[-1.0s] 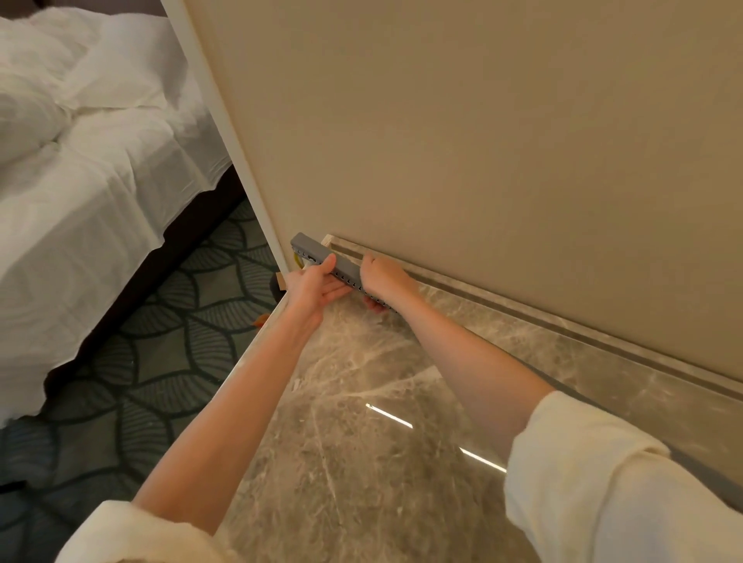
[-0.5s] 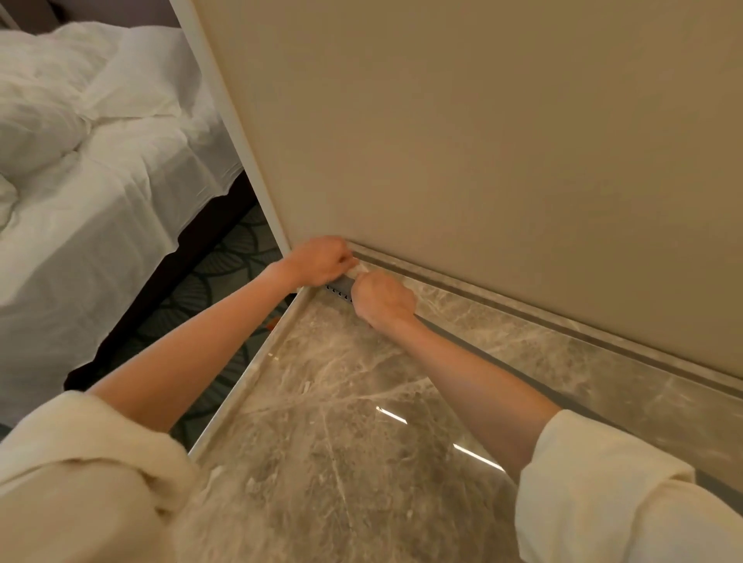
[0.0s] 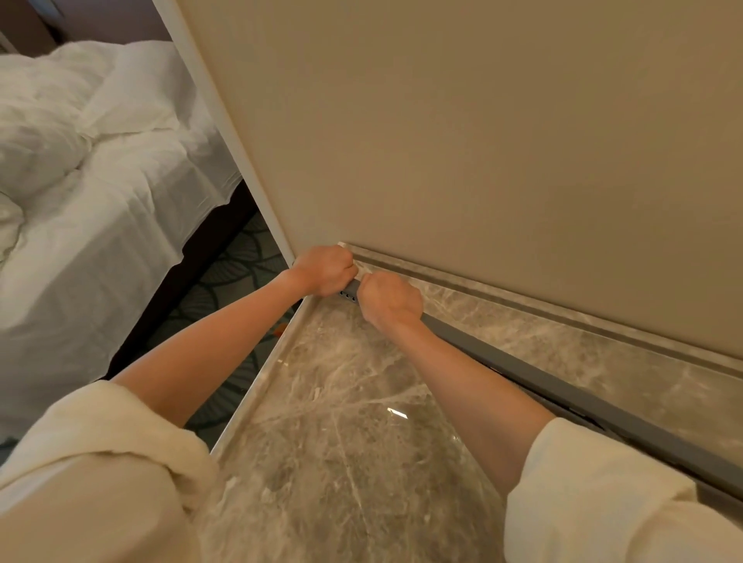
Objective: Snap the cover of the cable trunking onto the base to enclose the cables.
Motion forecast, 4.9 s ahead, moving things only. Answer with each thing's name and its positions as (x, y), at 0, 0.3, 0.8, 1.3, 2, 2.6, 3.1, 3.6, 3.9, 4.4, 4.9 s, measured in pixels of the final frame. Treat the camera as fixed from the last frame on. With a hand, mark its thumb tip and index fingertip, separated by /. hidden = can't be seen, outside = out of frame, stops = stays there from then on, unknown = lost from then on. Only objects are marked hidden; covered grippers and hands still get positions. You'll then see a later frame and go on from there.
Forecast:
long grey cable trunking with cables: (563, 395) (567, 395) (620, 405) (629, 413) (663, 409) (694, 353) (685, 358) (653, 355) (656, 354) (678, 350) (686, 350)
left hand: (354, 263)/(334, 279) (355, 260)/(338, 281) (380, 251)/(364, 274) (507, 370)/(495, 343) (593, 387)/(583, 358) (597, 337)/(592, 313) (717, 380)/(714, 359) (738, 399)/(710, 369) outside/(694, 364) (723, 370)/(708, 344) (737, 371)/(724, 344)
right hand: (377, 284)/(370, 291) (376, 279)/(378, 299) (451, 326)/(467, 338) (570, 408)/(604, 396) (720, 460)/outside outside outside outside outside outside outside

